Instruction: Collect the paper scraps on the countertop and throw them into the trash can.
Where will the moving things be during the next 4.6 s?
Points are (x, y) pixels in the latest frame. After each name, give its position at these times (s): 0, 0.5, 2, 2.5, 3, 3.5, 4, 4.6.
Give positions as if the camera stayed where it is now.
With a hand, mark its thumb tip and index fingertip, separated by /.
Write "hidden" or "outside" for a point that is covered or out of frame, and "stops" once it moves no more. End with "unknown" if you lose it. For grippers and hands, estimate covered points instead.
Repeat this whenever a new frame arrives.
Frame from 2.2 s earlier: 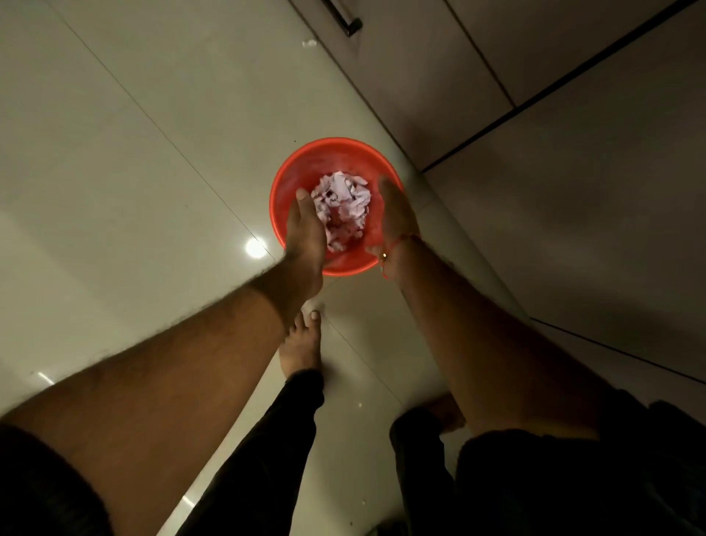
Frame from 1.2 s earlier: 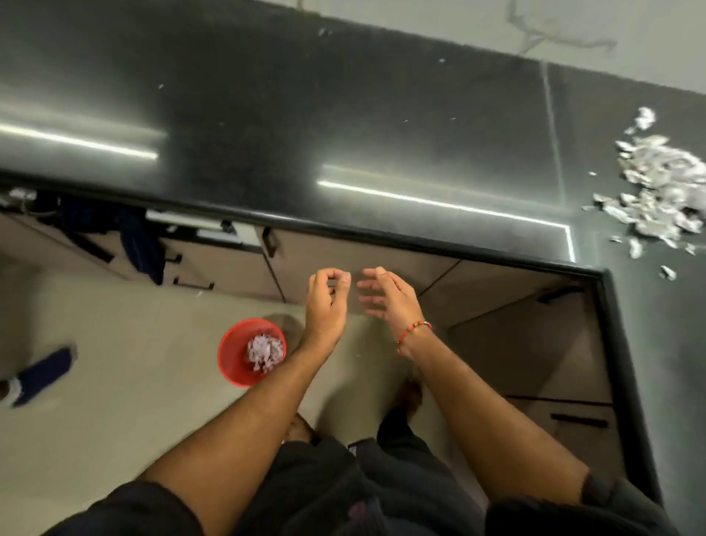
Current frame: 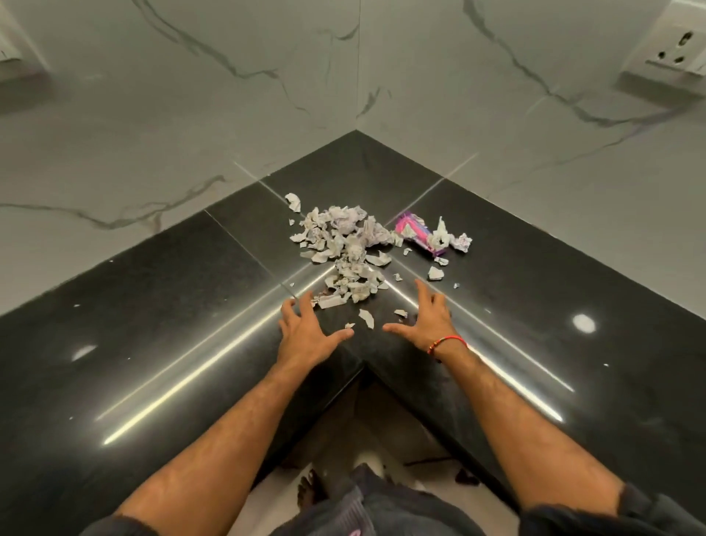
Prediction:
paper scraps with pink wrapper: (359, 235) (355, 245) (352, 256) (329, 239) (209, 298) outside outside outside
left hand: (351, 331)/(308, 294) (350, 306)/(336, 275) (351, 268)/(342, 221) (331, 241)/(323, 205) (212, 311)/(179, 279) outside outside outside
right hand: (382, 330)/(416, 284) (367, 312)/(374, 282) (348, 264)/(354, 217) (335, 244)/(326, 202) (215, 318)/(185, 274) outside outside outside

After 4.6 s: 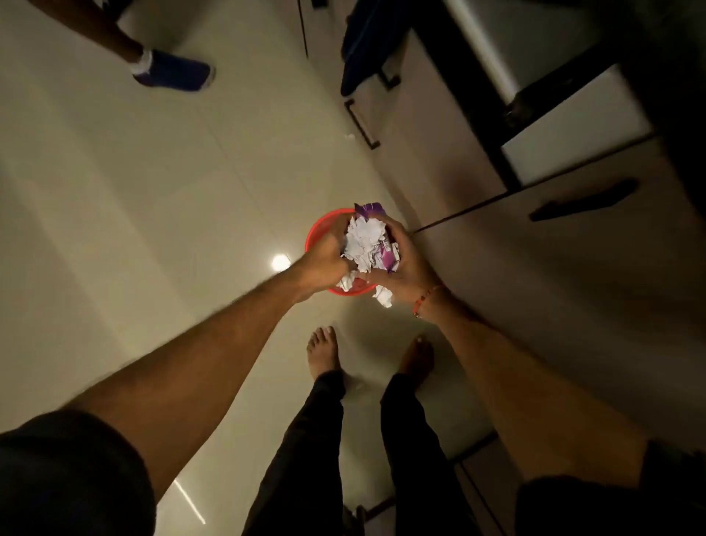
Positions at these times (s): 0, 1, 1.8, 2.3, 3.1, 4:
paper scraps with pink wrapper: (368, 241) (360, 260) stops
left hand: (357, 266)/(362, 223) (315, 334)/(302, 318) (424, 314)/(412, 256) outside outside outside
right hand: (361, 279)/(373, 230) (366, 251)/(367, 252) (465, 351)/(458, 331) outside outside outside

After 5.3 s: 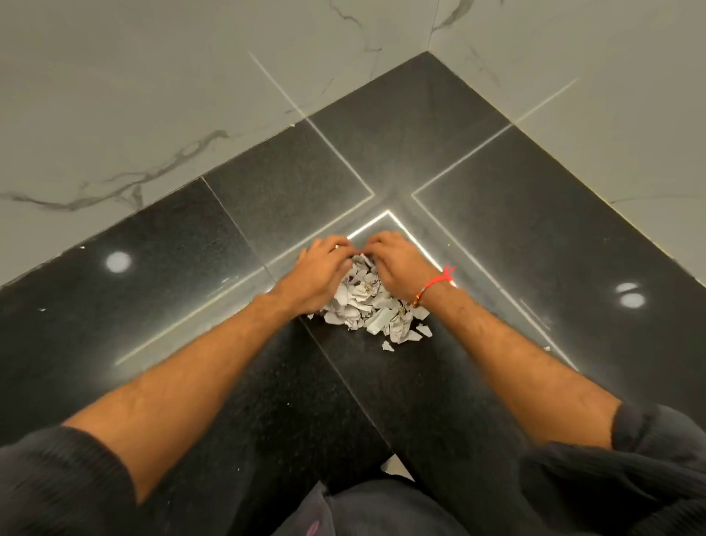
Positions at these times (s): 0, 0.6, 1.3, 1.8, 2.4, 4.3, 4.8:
handful of white paper scraps: (366, 298) (373, 326) (353, 310) (267, 313) outside outside outside
left hand: (351, 259)/(357, 250) (356, 416)/(334, 300) (351, 338)/(350, 319) (249, 371)/(245, 351) outside unknown
right hand: (376, 257)/(364, 254) (415, 369)/(413, 272) (351, 339)/(346, 311) (263, 364)/(251, 342) outside outside outside

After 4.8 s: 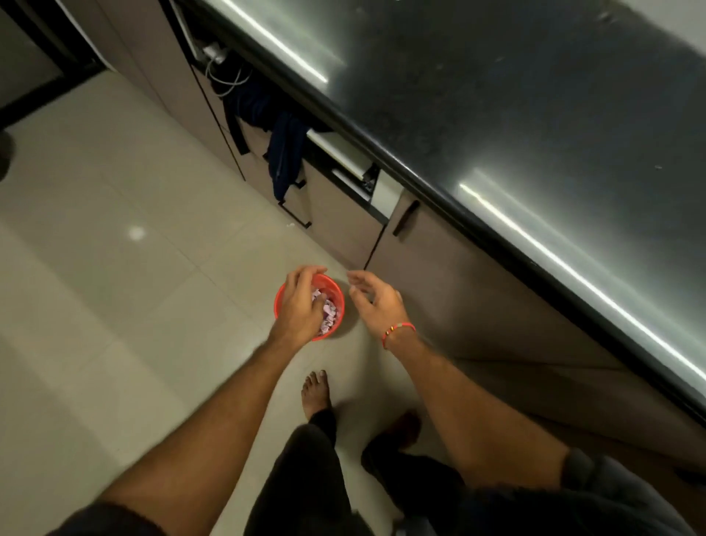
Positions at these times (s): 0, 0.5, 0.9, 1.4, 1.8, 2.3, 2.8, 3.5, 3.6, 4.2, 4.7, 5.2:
left hand: (317, 301)/(323, 272) (448, 286)/(474, 253) (665, 335)/outside outside outside outside outside outside outside outside outside outside
right hand: (354, 292)/(348, 278) (487, 294)/(476, 275) outside outside outside outside outside outside outside outside outside outside

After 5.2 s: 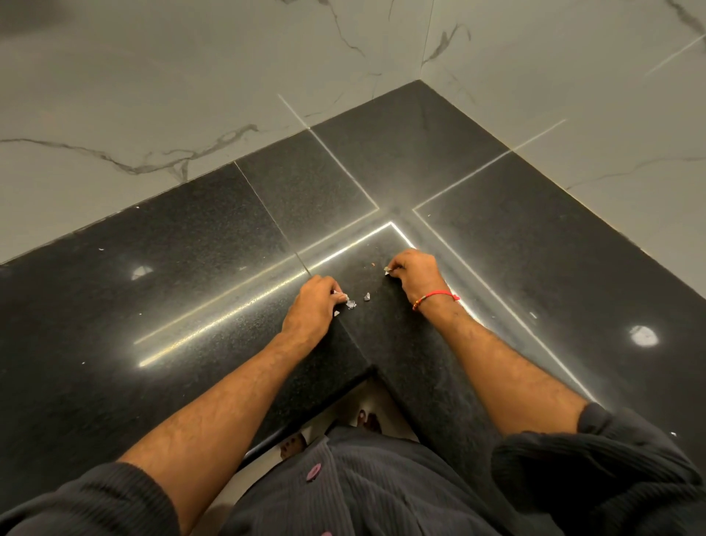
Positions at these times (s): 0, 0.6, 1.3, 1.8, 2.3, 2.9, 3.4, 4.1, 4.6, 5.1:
small white paper scraps: (347, 302) (351, 305) (339, 303) (236, 291) outside outside hidden hidden hidden hidden
left hand: (342, 295)/(339, 301) (339, 319)/(330, 293) (333, 306)/(336, 305) (232, 303)/(229, 300) outside outside unknown
right hand: (393, 279)/(392, 275) (358, 310)/(360, 279) (337, 308)/(340, 299) (240, 305)/(235, 293) outside outside unknown

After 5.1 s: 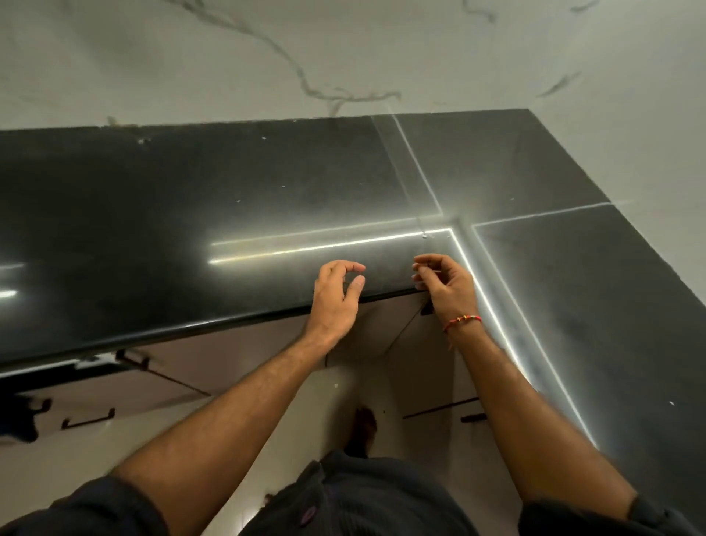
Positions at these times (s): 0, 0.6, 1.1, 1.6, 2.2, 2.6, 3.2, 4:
tiny paper crumbs: (425, 234) (425, 234) hidden hidden (365, 319) (262, 369) outside hidden
left hand: (362, 277)/(367, 269) (399, 274)/(431, 306) (410, 299)/(427, 297) (410, 299)/(430, 291) (364, 309)/(384, 302) (251, 366)/(268, 343) (85, 534)/(109, 493) (132, 503)/(154, 477)
right hand: (424, 269)/(419, 261) (456, 233)/(455, 215) (428, 261)/(418, 242) (439, 304)/(447, 319) (416, 259)/(391, 267) (291, 309)/(276, 314) (132, 453)/(120, 459) (172, 466)/(165, 465)

